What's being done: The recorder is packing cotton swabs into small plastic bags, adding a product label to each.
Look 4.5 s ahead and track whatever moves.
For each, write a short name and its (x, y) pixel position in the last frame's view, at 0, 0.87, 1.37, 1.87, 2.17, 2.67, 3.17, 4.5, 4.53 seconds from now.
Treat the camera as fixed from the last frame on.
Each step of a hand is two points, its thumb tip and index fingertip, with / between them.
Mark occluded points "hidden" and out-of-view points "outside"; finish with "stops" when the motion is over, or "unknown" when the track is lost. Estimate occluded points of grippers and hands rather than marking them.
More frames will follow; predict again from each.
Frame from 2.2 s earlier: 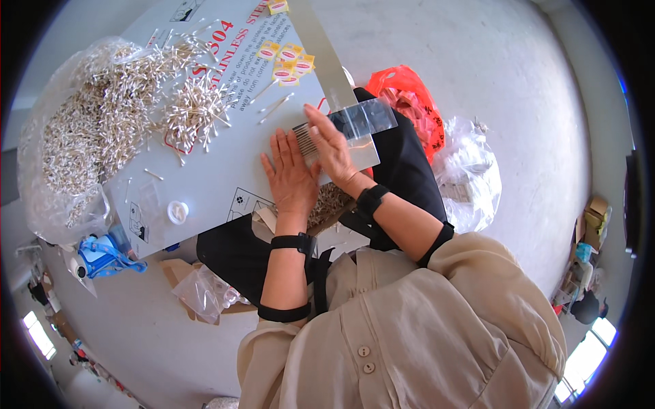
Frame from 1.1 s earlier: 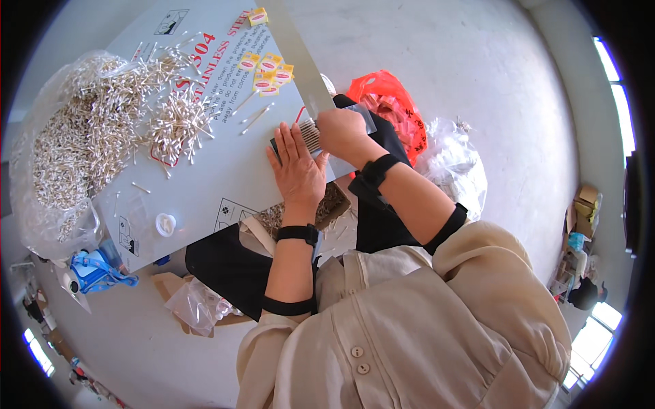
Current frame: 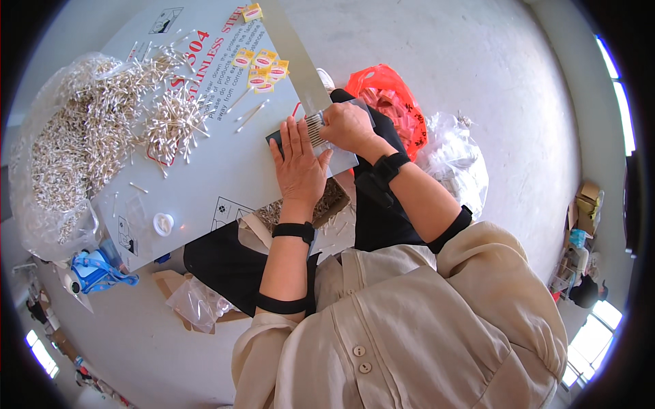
small clear plastic bag: (358, 110) (356, 108) (357, 108) (356, 107) (356, 107) (355, 107) (341, 119) stops
right hand: (325, 129)/(331, 128) (327, 129)/(331, 128) (324, 128)/(332, 127) (325, 129)/(331, 128) (323, 129)/(330, 129) (324, 129)/(331, 128) (350, 114)/(373, 103) (339, 128)/(341, 133) (339, 128)/(342, 133)

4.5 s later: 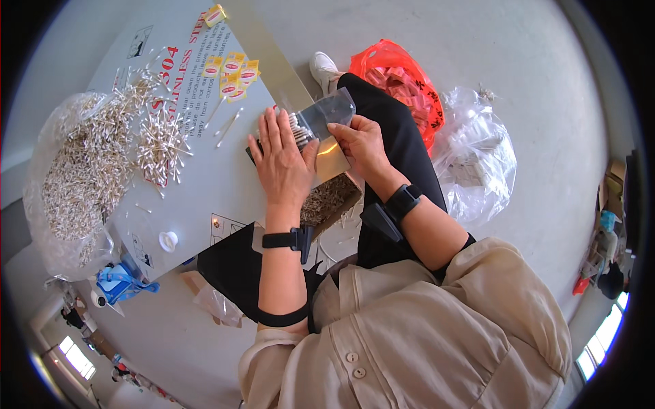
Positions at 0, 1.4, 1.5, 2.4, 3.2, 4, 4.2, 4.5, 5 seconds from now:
small clear plastic bag: (327, 112) (320, 111) (319, 111) (315, 118) (344, 106) (314, 124) (323, 118) stops
bunch of cotton swabs: (295, 129) (301, 129) (302, 128) (299, 129) (289, 135) (301, 131) (306, 130) (306, 132) (310, 128)
left hand: (311, 134)/(278, 107) (331, 138)/(292, 111) (331, 139)/(293, 111) (328, 143)/(282, 119) (272, 135)/(252, 117) (260, 140)/(246, 121) (264, 148)/(250, 128) (267, 142)/(252, 122) (302, 139)/(271, 116)
right hand: (329, 124)/(334, 129) (320, 119)/(327, 115) (319, 120)/(326, 115) (312, 122)/(320, 119) (306, 129)/(315, 124) (318, 111)/(325, 107) (346, 103)/(349, 109) (332, 108)/(328, 117) (330, 112)/(326, 121)

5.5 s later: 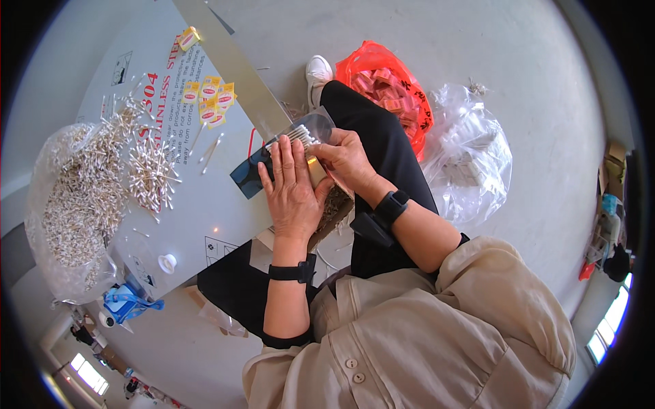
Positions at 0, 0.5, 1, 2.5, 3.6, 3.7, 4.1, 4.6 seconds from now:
yellow product label: hidden hidden hidden hidden (265, 169) (268, 173) (274, 166) (283, 158)
left hand: (332, 176)/(295, 141) (333, 174)/(298, 139) (310, 177)/(262, 159) (200, 151)/(195, 146) (258, 161)/(262, 174) (262, 166)/(263, 180) (267, 158)/(265, 173) (267, 162)/(268, 163)
right hand: (311, 147)/(312, 147) (305, 132)/(303, 131) (305, 143)/(304, 140) (314, 123)/(308, 134) (301, 133)/(300, 135) stops

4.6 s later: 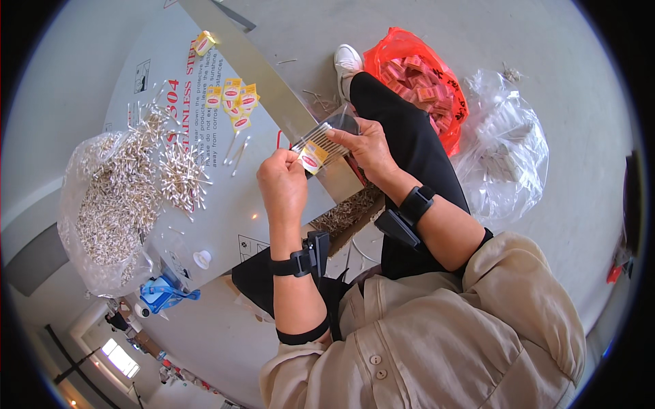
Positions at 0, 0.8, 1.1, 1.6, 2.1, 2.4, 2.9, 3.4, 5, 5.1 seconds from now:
yellow product label: (312, 156) (319, 152) (321, 150) (321, 150) (327, 147) (315, 147) (321, 148) stops
pair of cotton swabs: (238, 154) (238, 154) (238, 154) (238, 154) (238, 154) (243, 159) (249, 212) (250, 214) hidden hidden
bunch of cotton swabs: hidden hidden hidden hidden hidden hidden (200, 192) (233, 175) (242, 163) (244, 162)
left hand: (297, 161)/(297, 163) (298, 152)/(297, 155) (316, 168)/(298, 152) (329, 178)/(289, 156) (244, 159)/(227, 148) (254, 162)/(246, 161) (210, 188)/(197, 190) (234, 192)/(229, 194) (240, 166)/(233, 163) (243, 165)/(235, 161)
right hand: (326, 132)/(327, 133) (325, 132)/(326, 133) (327, 132)/(326, 132) (332, 128)/(332, 131) (355, 122)/(360, 115) (315, 163)/(308, 153) (282, 192)/(269, 186) (283, 192)/(272, 189) (274, 149)/(272, 151) (275, 149)/(273, 151)

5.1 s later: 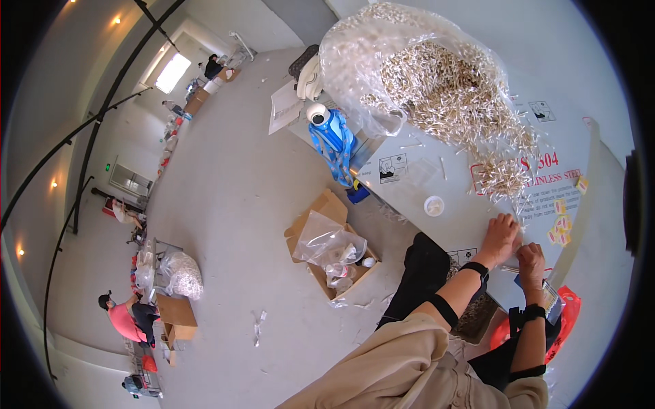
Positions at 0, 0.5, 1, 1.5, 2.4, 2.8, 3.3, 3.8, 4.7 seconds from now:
bunch of cotton swabs: (516, 235) (520, 258) (515, 253) (515, 255) (514, 255) (519, 257) (519, 260) stops
left hand: (513, 234)/(515, 228) (516, 273)/(521, 243) (513, 263)/(519, 248) (519, 271)/(521, 237) (514, 282)/(521, 250) (524, 260)/(529, 233) (520, 269)/(526, 252) (510, 249)/(509, 224) (511, 257)/(519, 240)
right hand: (522, 255)/(522, 256) (529, 270)/(532, 256) (522, 260)/(523, 248) (524, 256)/(527, 251) (522, 265)/(524, 261) (525, 262)/(529, 251) (530, 259)/(534, 249) stops

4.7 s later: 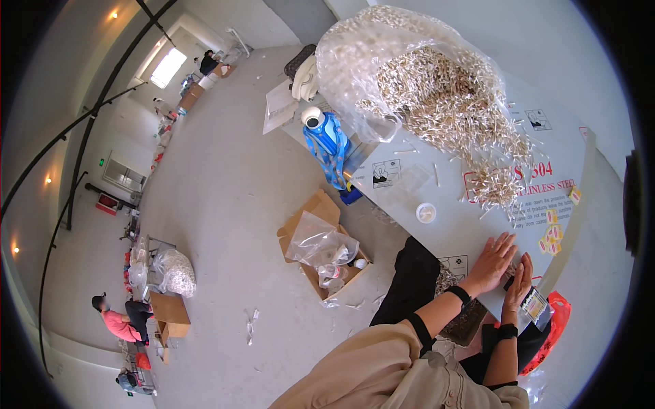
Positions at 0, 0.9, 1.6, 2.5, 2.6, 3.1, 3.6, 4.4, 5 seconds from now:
bunch of cotton swabs: (509, 270) (511, 266) (503, 254) (503, 249) (504, 247) (505, 251) (506, 251) (500, 242) (498, 254)
left hand: (503, 264)/(511, 248) (509, 283)/(517, 252) (491, 275)/(500, 250) (493, 259)/(505, 243) (491, 268)/(503, 253) (494, 267)/(505, 242) (504, 268)/(511, 239) (482, 265)/(486, 258) (493, 271)/(501, 242)
right hand: (522, 265)/(524, 255) (518, 269)/(521, 260) (520, 274)/(527, 266) (501, 310)/(506, 299) (497, 304)/(499, 293) (501, 310)/(507, 304) (504, 273)/(506, 281) (507, 255)/(516, 236) (505, 257)/(508, 244)

